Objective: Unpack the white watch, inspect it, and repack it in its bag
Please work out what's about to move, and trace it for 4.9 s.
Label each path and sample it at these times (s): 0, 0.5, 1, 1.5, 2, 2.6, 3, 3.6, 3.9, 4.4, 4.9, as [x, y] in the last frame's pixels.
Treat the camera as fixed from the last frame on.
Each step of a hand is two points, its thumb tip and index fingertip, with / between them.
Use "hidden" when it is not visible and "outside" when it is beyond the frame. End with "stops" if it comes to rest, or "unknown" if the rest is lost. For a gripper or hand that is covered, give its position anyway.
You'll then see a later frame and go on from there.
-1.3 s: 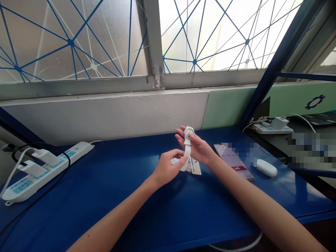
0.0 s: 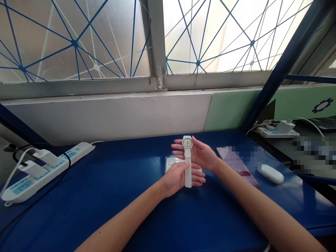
right hand: [191, 137]/[176, 141] [192, 136]/[176, 143] [199, 131]/[177, 141] [198, 132]/[177, 142] [198, 132]/[177, 142] [194, 135]/[178, 140] [196, 134]/[178, 141] [192, 135]/[175, 141] [192, 140]/[176, 142] [190, 140]/[183, 140] [185, 144]/[178, 145]

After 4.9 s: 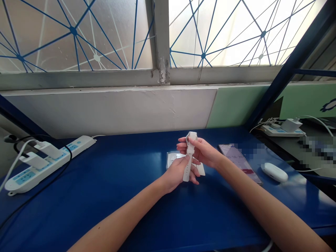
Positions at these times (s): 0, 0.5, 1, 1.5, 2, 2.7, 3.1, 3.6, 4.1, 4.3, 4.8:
white wristwatch: [190, 152] [193, 151] [193, 152] [193, 153] [193, 153] [193, 153] [193, 153] [200, 144] [191, 147] [190, 150] [189, 151]
left hand: [191, 153]/[199, 165] [198, 160]/[204, 164] [198, 162]/[203, 164] [198, 163]/[203, 165] [196, 163]/[204, 165] [196, 161]/[204, 166] [196, 162]/[204, 169] [176, 146]/[200, 158] [194, 157]/[198, 159] [199, 161]/[199, 163] [197, 160]/[204, 162]
right hand: [188, 139]/[180, 140] [191, 140]/[181, 136] [198, 130]/[181, 139] [199, 129]/[182, 138] [198, 130]/[181, 139] [198, 130]/[181, 138] [197, 134]/[182, 136] [205, 124]/[201, 128] [194, 135]/[187, 140] [191, 137]/[185, 141] [188, 141]/[184, 146]

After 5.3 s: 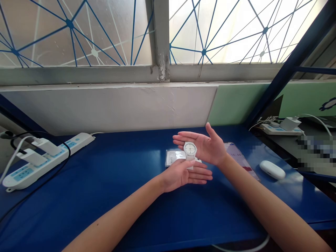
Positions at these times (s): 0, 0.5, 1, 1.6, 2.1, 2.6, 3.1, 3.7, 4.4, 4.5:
white wristwatch: [190, 152] [192, 153] [193, 156] [193, 153] [193, 153] [169, 139] [184, 154] [189, 153] [184, 154] [184, 154]
clear plastic bag with white header: [178, 156] [178, 156] [178, 156] [178, 156] [178, 156] [178, 156] [178, 156] [187, 161] [183, 159] [184, 159]
left hand: [197, 160]/[208, 168] [198, 164]/[208, 171] [199, 167]/[210, 175] [197, 156]/[206, 172] [197, 156]/[206, 170] [170, 143]/[170, 134] [184, 156]/[186, 144] [184, 169]/[181, 152] stops
right hand: [207, 122]/[181, 135] [212, 120]/[183, 124] [198, 126]/[176, 134] [206, 122]/[179, 130] [205, 123]/[181, 130] [193, 138]/[187, 135] [190, 153]/[186, 150] [199, 148]/[196, 151] [192, 150]/[189, 150] [192, 151]/[188, 150]

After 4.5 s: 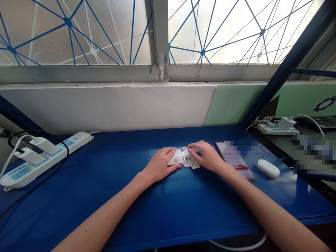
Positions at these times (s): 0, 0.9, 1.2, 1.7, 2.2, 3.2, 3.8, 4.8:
white wristwatch: [182, 153] [184, 155] [185, 156] [182, 158] [183, 158] [181, 158] [179, 160] [179, 161]
right hand: [190, 150]/[187, 150] [197, 154]/[190, 154] [199, 156]/[190, 153] [191, 160]/[184, 160] [192, 159]/[192, 160] [191, 160]/[187, 162] [193, 159]/[186, 161] [189, 168]/[180, 159]

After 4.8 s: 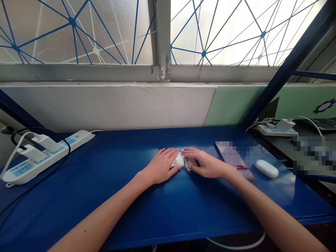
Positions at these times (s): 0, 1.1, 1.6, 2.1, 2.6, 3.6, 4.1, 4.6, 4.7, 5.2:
left hand: [181, 166]/[181, 153] [181, 166]/[181, 153] [181, 167]/[182, 153] [181, 167]/[181, 153] [180, 167]/[182, 153] [180, 165]/[181, 153] [180, 165]/[181, 151] [179, 164]/[180, 151] [179, 164]/[181, 150] [179, 164]/[180, 146]
right hand: [189, 168]/[180, 158] [186, 163]/[183, 164] [186, 164]/[181, 161] [186, 166]/[181, 156] [182, 169]/[180, 155] [182, 167]/[179, 156] [184, 161]/[179, 149] [194, 151]/[185, 143] [195, 151]/[184, 143] [194, 151]/[187, 152]

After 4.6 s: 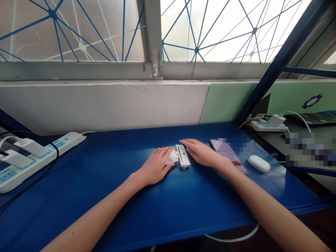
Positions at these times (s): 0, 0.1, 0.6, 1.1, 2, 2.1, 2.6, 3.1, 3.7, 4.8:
white wristwatch: [173, 156] [173, 156] [173, 156] [190, 163] [178, 161] [177, 160] [176, 159] stops
clear plastic bag with white header: [177, 157] [178, 156] [178, 157] [189, 160] [178, 163] [177, 161] [176, 160] [176, 160] [176, 160] [178, 158]
left hand: [174, 163]/[175, 150] [174, 164]/[176, 149] [174, 164]/[175, 145] [169, 159]/[170, 141] [177, 174]/[178, 152] [176, 173]/[177, 151] [176, 177]/[173, 148] [176, 177]/[172, 148] [175, 174]/[170, 147] [170, 168]/[169, 148]
right hand: [188, 149]/[180, 141] [189, 150]/[179, 142] [189, 149]/[182, 151] [193, 140]/[192, 141] [183, 166]/[177, 147] [184, 171]/[178, 146] [183, 175]/[179, 146] [186, 175]/[181, 146] [185, 172]/[181, 147] [189, 169]/[183, 145]

